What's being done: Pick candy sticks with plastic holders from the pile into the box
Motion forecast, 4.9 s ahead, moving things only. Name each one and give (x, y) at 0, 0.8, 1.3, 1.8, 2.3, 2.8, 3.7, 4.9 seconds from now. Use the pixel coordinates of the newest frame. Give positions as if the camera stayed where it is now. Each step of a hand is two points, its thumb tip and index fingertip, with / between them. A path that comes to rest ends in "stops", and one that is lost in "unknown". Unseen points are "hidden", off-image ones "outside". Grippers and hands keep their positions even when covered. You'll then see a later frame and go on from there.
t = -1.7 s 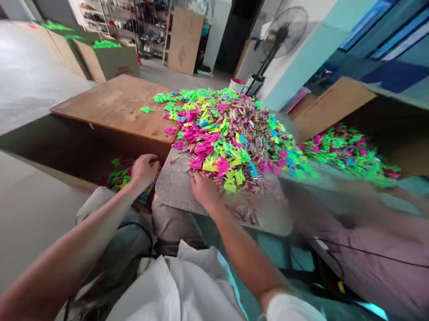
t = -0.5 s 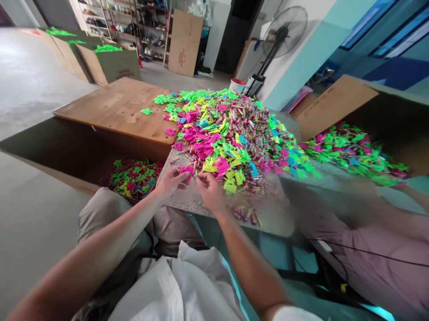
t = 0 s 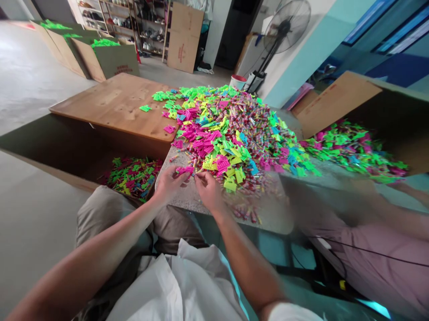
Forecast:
yellow plastic holder: hidden hidden (209, 162) (177, 160) (166, 171) (165, 172) (164, 172) (161, 170)
wrapped candy stick: hidden hidden hidden hidden hidden (186, 169) (181, 171) (177, 174)
left hand: (192, 172)/(187, 172) (156, 156)/(154, 152) (214, 163)/(209, 161) (177, 161)/(173, 160) (166, 171)/(165, 169) stops
right hand: (196, 177)/(195, 177) (201, 168)/(201, 168) (200, 182)/(197, 176) (198, 177)/(197, 172) (192, 178)/(192, 177) (189, 176)/(187, 170) (181, 174)/(180, 172) (180, 177)/(179, 174)

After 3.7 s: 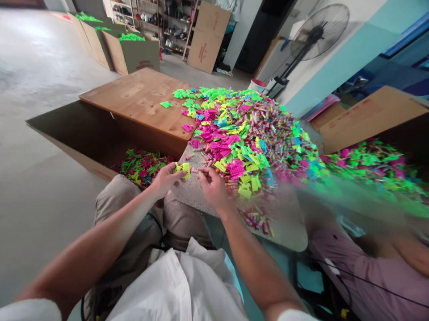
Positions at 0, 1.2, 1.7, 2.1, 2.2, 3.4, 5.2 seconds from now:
yellow plastic holder: hidden hidden hidden (224, 169) (224, 166) (182, 161) hidden
left hand: (189, 173)/(185, 171) (186, 171)/(183, 169) (202, 156)/(202, 153) (231, 165)/(226, 158) (228, 163)/(223, 158) (183, 164)/(183, 162) (214, 148)/(211, 145)
right hand: (200, 174)/(197, 171) (197, 177)/(195, 173) (208, 166)/(207, 163) (207, 172)/(209, 173) (205, 171)/(208, 173) (194, 170)/(192, 168) (214, 162)/(215, 163)

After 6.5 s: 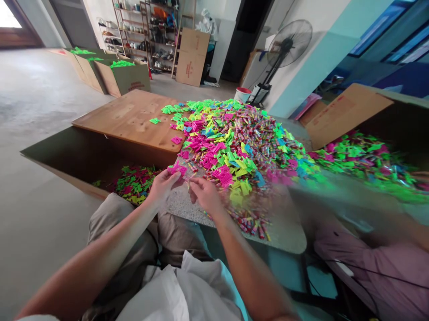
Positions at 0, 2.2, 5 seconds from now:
pink plastic holder: (176, 140) (176, 140) (173, 151)
right hand: (190, 182)/(187, 181) (197, 165)/(198, 165) (195, 173)/(196, 175)

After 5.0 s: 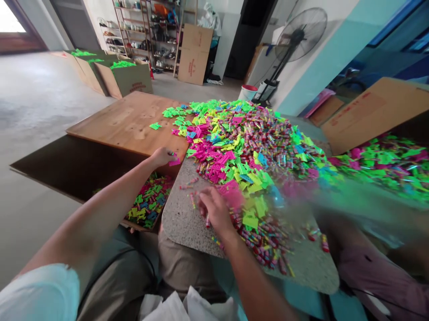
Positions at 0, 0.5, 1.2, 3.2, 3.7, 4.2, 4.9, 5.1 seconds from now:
pink plastic holder: (174, 161) (179, 200) (185, 211) hidden hidden hidden hidden hidden
pink plastic holder: hidden hidden hidden hidden (185, 168) (180, 192) (178, 197) (178, 200)
wrapped candy stick: hidden (194, 196) (200, 204) hidden hidden hidden hidden hidden
wrapped candy stick: hidden hidden hidden hidden (202, 186) (195, 193) (193, 198) (194, 202)
left hand: (182, 160)/(177, 160) (180, 193)/(182, 194) (191, 209)/(188, 204) unknown
right hand: (200, 194)/(201, 195) (195, 199)/(194, 197) (194, 206)/(194, 204) (197, 186)/(198, 183) (204, 189)/(207, 188) (195, 196)/(194, 192) (195, 201)/(193, 199) (194, 204)/(193, 201)

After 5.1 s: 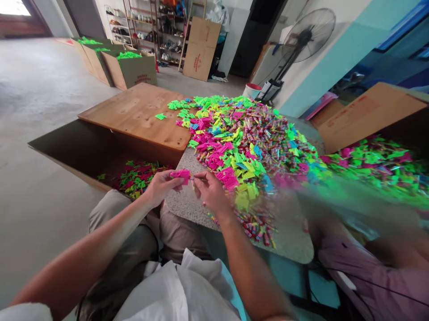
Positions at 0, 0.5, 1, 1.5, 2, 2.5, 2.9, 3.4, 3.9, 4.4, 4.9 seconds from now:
pink plastic holder: (181, 176) (172, 175) (176, 177) (173, 179) hidden hidden hidden hidden hidden hidden hidden
green plastic holder: (193, 144) (193, 144) (193, 144) (193, 144) (193, 144) (189, 151) (185, 159) (183, 171) (185, 178) (180, 181) hidden
wrapped candy stick: (194, 178) (187, 177) (189, 179) (184, 181) hidden hidden hidden hidden hidden hidden hidden
wrapped candy stick: hidden hidden hidden hidden hidden hidden (202, 167) (195, 175) (194, 180) (187, 183) hidden
left hand: (185, 179)/(184, 178) (177, 177)/(176, 176) (183, 179)/(182, 179) (176, 182)/(178, 180) (177, 153)/(178, 152) (193, 144)/(193, 143) (185, 158)/(185, 159) (188, 175)/(186, 174) (186, 179)/(187, 177) (184, 182)/(183, 182) (182, 162)/(183, 159)
right hand: (194, 179)/(193, 178) (190, 179)/(189, 179) (189, 182)/(187, 179) (185, 182)/(183, 181) (188, 174)/(188, 174) (198, 171)/(199, 174) (204, 170)/(203, 168) (198, 176)/(197, 174) (198, 179)/(196, 177) (190, 184)/(188, 181) (191, 182)/(194, 183)

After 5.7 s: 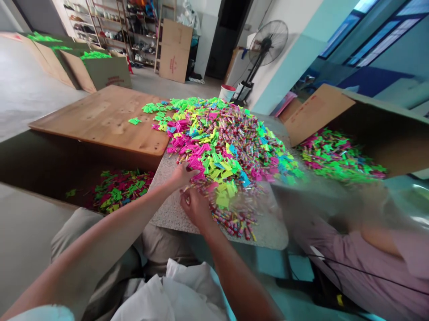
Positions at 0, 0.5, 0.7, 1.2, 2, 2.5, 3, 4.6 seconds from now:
pink plastic holder: hidden (174, 176) (176, 184) (176, 186) (176, 183) (173, 182) (174, 184) hidden
right hand: (183, 196)/(185, 195) (186, 185)/(187, 187) (185, 186)/(186, 187) (189, 185)/(189, 185) (186, 187)/(186, 186) (184, 189)/(185, 190) (186, 190)/(186, 189) (187, 191)/(190, 190)

